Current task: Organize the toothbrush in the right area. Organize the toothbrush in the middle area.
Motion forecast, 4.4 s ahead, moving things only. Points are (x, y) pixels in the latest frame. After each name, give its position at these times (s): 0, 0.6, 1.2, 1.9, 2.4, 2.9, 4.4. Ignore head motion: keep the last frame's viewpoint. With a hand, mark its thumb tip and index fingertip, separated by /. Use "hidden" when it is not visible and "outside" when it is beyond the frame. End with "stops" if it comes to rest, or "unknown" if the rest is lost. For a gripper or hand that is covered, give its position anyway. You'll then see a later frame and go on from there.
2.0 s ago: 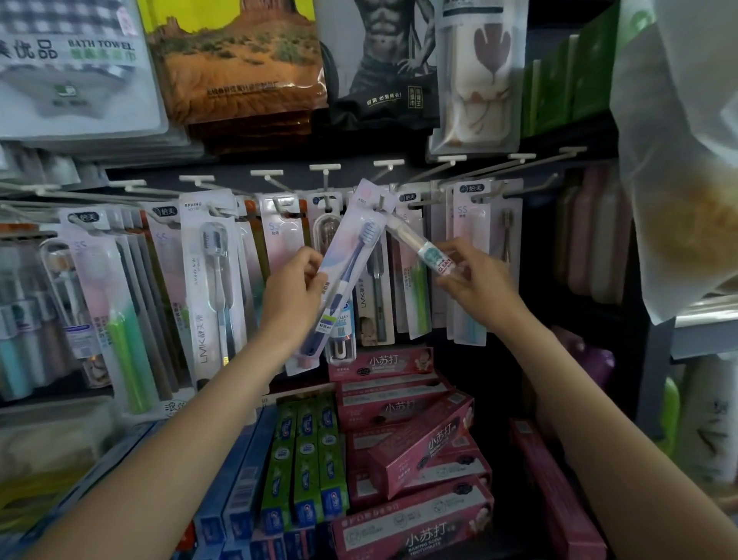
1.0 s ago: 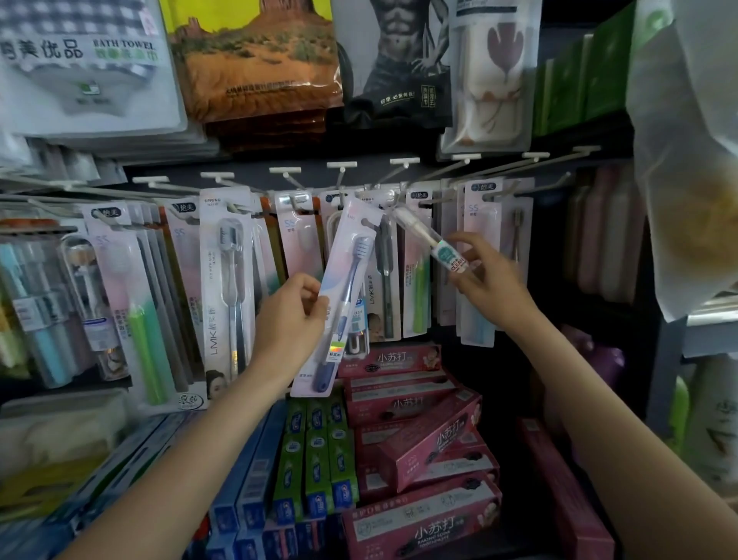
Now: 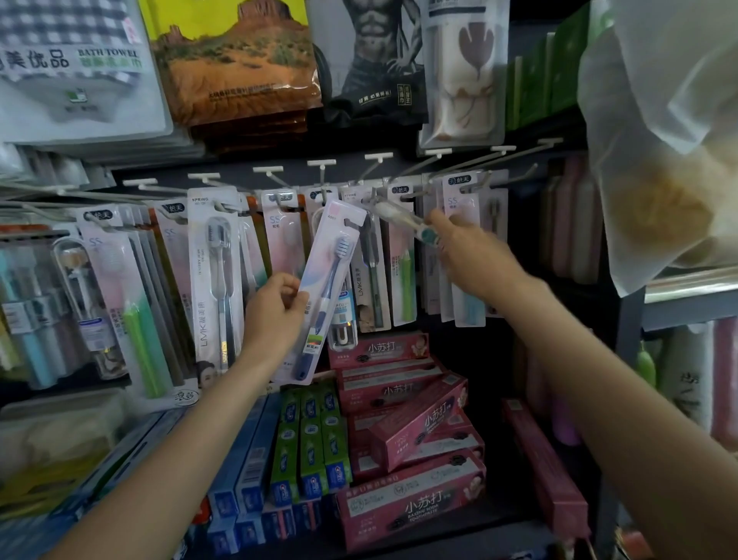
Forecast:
blue toothbrush in pale pink card pack: (322, 293) (320, 292) (316, 290) (338, 299) (371, 274) (365, 266) (365, 266)
cream toothbrush in clear tube with teal label: (426, 234) (415, 231) (406, 263) (413, 290) (440, 287) (417, 286) (7, 324)
left hand: (305, 288)/(305, 281) (303, 293)/(301, 287) (297, 292)/(296, 285) (321, 300)/(320, 294) (357, 274)/(353, 264) (344, 285)/(336, 251) outside
right hand: (452, 252)/(429, 219) (424, 227)/(382, 187) (384, 252)/(379, 205) (388, 273)/(395, 243) (410, 267)/(417, 235) (393, 279)/(391, 237) (49, 249)/(38, 227)

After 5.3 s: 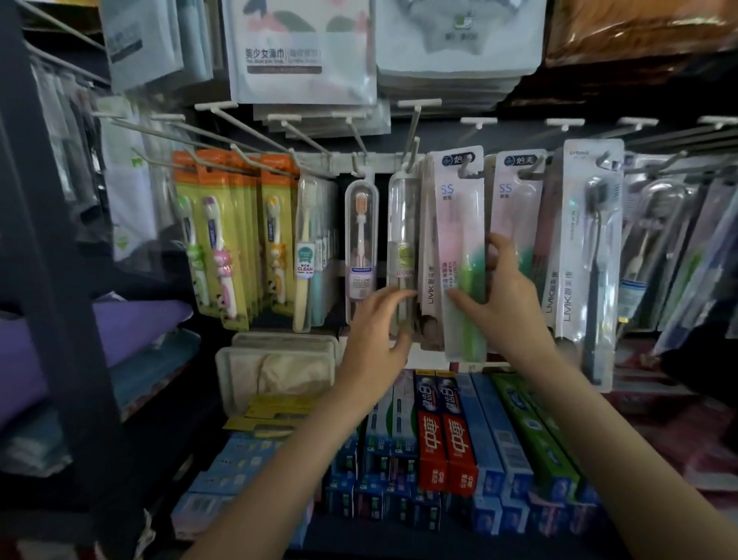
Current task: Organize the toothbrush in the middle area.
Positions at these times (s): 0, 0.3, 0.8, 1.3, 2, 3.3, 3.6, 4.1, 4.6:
green toothbrush in pink and green pack: (461, 256) (481, 247) (483, 246) (449, 251) (474, 255) (497, 268) (529, 263) (716, 216) outside
blue-grey toothbrush in white LMK pack: (589, 266) (589, 266) (589, 266) (589, 266) (613, 260) (585, 265) (593, 253) stops
left hand: (405, 324)/(413, 286) (401, 317)/(417, 280) (375, 310)/(391, 285) (447, 263)/(428, 223) (466, 264)/(442, 221) (450, 246)/(448, 231) (466, 253)/(475, 243) (585, 221)/(596, 197) outside
right hand: (445, 288)/(479, 231) (489, 285)/(505, 223) (499, 287)/(508, 223) (566, 266)/(622, 213) (611, 282)/(625, 236) (577, 291)/(610, 241) (500, 253)/(509, 189) (600, 277)/(616, 213) outside

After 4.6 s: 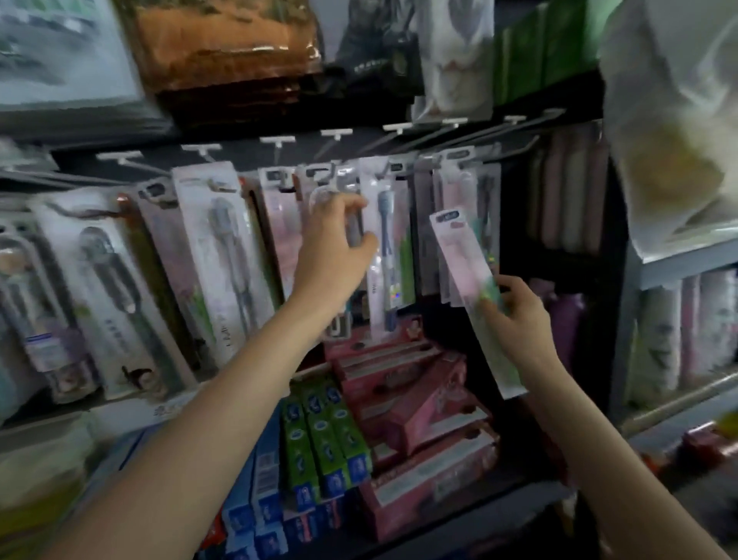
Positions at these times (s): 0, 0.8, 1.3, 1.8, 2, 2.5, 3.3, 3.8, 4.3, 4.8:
blue toothbrush in pale pink card pack: (382, 247) (382, 247) (382, 247) (387, 246) (384, 253) (400, 243) (382, 247) stops
green toothbrush in pink and green pack: (477, 303) (434, 236) (421, 224) (421, 224) (421, 224) (421, 224) hidden hidden hidden hidden
toothbrush in clear oval case with blue label: (329, 260) (329, 260) (329, 260) (338, 261) (340, 261) (335, 260) (332, 239) outside (21, 329) (10, 331)
left hand: (372, 228)/(368, 200) (365, 230)/(352, 204) (367, 230)/(358, 210) (342, 256)/(324, 233) (340, 261)/(302, 231) (350, 278)/(313, 249) (341, 299)/(320, 254) outside outside outside
right hand: (467, 295)/(480, 280) (412, 243)/(418, 224) (467, 267)/(477, 249) (382, 285)/(401, 250) (385, 291)/(397, 262) (421, 287)/(422, 273) (318, 256)/(329, 223) outside outside/(15, 228) (3, 319)/(14, 244)

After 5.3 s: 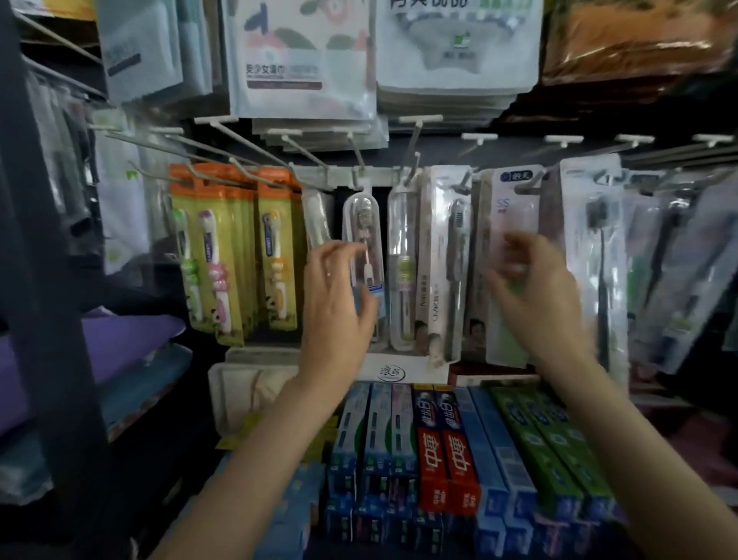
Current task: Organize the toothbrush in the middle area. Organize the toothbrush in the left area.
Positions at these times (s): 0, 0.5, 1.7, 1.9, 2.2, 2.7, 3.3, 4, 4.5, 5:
blue-grey toothbrush in white LMK pack: (596, 275) (596, 275) (618, 280) (619, 283) (604, 276) (631, 278) (590, 277) stops
grey-green toothbrush in white LMK pack: (445, 266) (450, 277) (452, 274) (455, 275) (447, 273) (436, 265) (446, 264) (426, 252) (431, 256) (447, 260)
green child's toothbrush in yellow and orange pack: hidden hidden hidden hidden hidden (483, 266) (483, 266) (481, 255) (510, 278) (612, 293)
left hand: (361, 285)/(361, 246) (437, 318)/(440, 312) (440, 316)/(440, 316) (449, 318)/(445, 316) (428, 308)/(428, 312) (407, 301)/(404, 308) (420, 304)/(416, 311) (389, 287)/(387, 292) (392, 293)/(388, 293) (414, 318)/(413, 313)
right hand: (484, 270)/(501, 233) (451, 325)/(464, 286) (623, 313)/(591, 276) (622, 304)/(616, 264) (608, 302)/(624, 270) (641, 300)/(662, 257) (475, 310)/(470, 259) (481, 302)/(487, 238) (528, 289)/(512, 266) (608, 312)/(606, 275)

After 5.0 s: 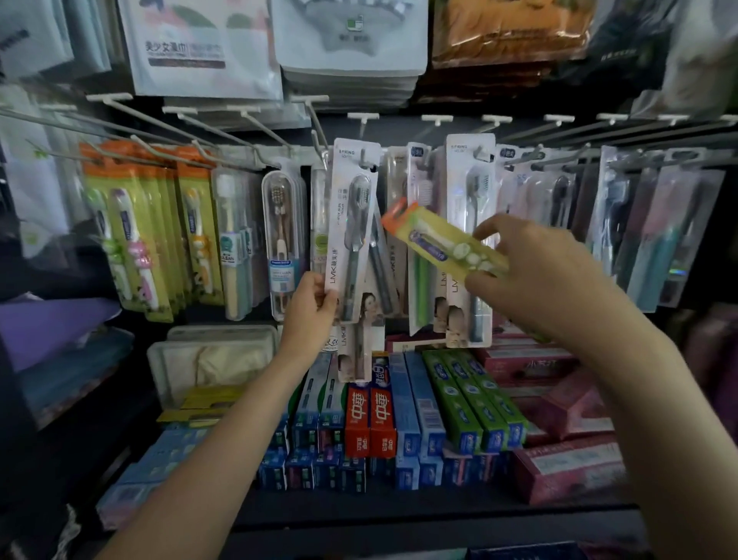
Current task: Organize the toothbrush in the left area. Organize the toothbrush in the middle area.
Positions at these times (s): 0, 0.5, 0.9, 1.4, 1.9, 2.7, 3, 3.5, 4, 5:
green child's toothbrush in yellow and orange pack: (452, 248) (324, 260) (192, 277) (155, 265) (87, 227) (100, 236) stops
brown toothbrush in white LMK pack: (355, 323) (355, 323) (355, 323) (355, 323) (355, 323) (355, 323) (355, 323) (344, 333) (388, 441) (512, 272)
left hand: (334, 287)/(333, 282) (283, 297)/(280, 288) (173, 283)/(177, 273) (150, 275)/(124, 238) (85, 241)/(59, 201) (73, 283)/(89, 239) (244, 340)/(256, 320) (297, 365)/(304, 349) (351, 386)/(339, 373) (377, 217)/(347, 190)
right hand: (466, 267)/(471, 237) (353, 298)/(348, 253) (221, 315)/(215, 272) (181, 306)/(176, 263) (109, 258)/(106, 210) (218, 288)/(200, 265) (373, 362)/(370, 361) (337, 387)/(336, 380) (403, 500)/(392, 477) (484, 245)/(480, 228)

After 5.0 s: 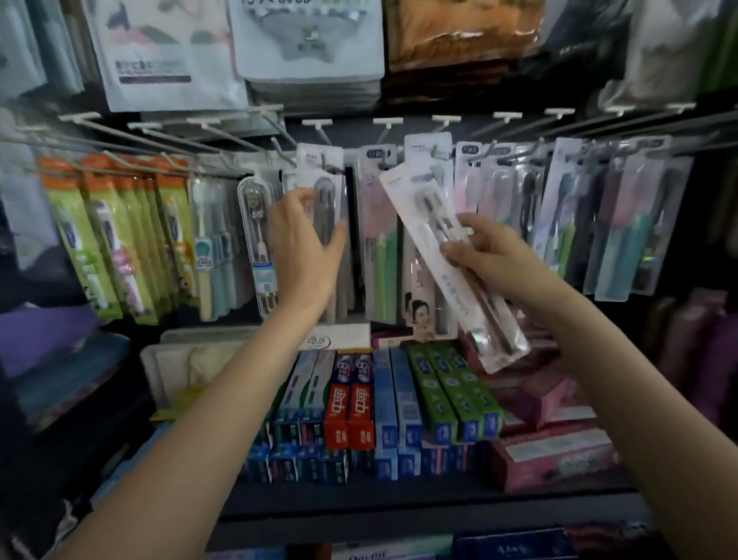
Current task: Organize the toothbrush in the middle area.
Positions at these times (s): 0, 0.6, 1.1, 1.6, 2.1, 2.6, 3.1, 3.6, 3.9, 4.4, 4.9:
blue-grey toothbrush in white LMK pack: (431, 231) (431, 231) (431, 231) (437, 236) (453, 233) (494, 243) (494, 236) (476, 230) stops
grey-green toothbrush in white LMK pack: (324, 231) (324, 231) (336, 238) (324, 227) (324, 227) (324, 227) (324, 227) (316, 209) (298, 194) (290, 198) (309, 232)
brown toothbrush in white LMK pack: (454, 266) (515, 234) (483, 232) (468, 200) (468, 200) (468, 200) (468, 200) hidden hidden hidden hidden
blue toothbrush in white LMK pack: (337, 238) (337, 238) (337, 238) (337, 238) (337, 238) (337, 238) (337, 238) (337, 238) (337, 238) (348, 250) (359, 254)
left hand: (341, 218)/(312, 194) (344, 211)/(324, 179) (347, 225)/(333, 195) (342, 232)/(326, 199) (372, 230)/(367, 199) (424, 239)/(430, 206) (408, 240)/(421, 208) (331, 246)/(293, 219) (290, 238)/(281, 230) (299, 245)/(291, 227) (326, 272)/(324, 261)
right hand: (441, 241)/(438, 224) (496, 204)/(500, 223) (487, 222)/(505, 216) (428, 239)/(456, 198) (449, 231)/(447, 179) (499, 240)/(487, 196) (494, 227)/(505, 189) (366, 277)/(355, 241) (331, 286)/(345, 255) (349, 283)/(355, 255) (356, 290)/(362, 261)

